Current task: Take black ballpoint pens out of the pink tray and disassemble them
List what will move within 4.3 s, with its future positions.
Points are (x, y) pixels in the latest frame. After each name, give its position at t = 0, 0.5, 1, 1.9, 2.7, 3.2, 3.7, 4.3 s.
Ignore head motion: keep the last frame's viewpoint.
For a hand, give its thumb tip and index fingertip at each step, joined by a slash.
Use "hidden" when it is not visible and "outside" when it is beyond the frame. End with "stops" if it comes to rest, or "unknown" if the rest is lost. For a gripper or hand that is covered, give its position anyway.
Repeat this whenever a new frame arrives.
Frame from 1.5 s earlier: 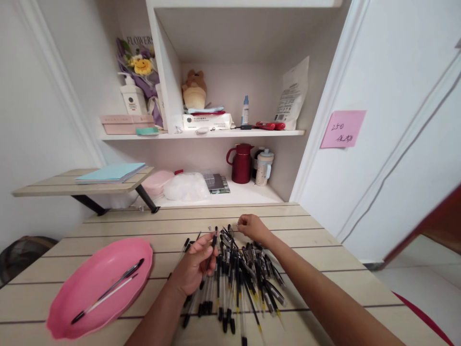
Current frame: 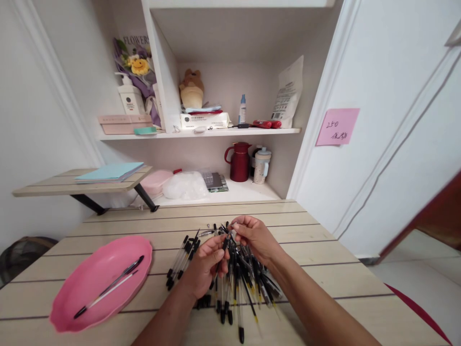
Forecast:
small silver pen tip cone: (230, 228) (229, 234) (227, 234) (228, 234) (228, 237) (218, 222) (221, 223) (227, 226)
right hand: (234, 226)/(232, 224) (229, 236)/(228, 235) (229, 236)/(226, 233) (226, 240)/(225, 236) (228, 237)/(231, 239) (244, 237)/(247, 241) (251, 258)/(252, 260) (248, 239)/(246, 236)

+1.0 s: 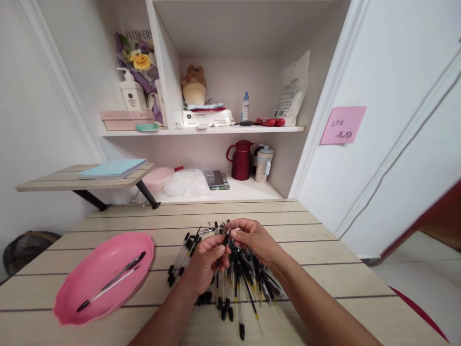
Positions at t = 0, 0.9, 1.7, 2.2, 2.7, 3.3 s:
small silver pen tip cone: (229, 232) (230, 232) (230, 234) (220, 219) (223, 221) (229, 224)
right hand: (230, 234)/(227, 230) (228, 237)/(227, 234) (230, 235)/(232, 236) (245, 235)/(248, 239) (252, 256)/(253, 258) (250, 237)/(248, 234)

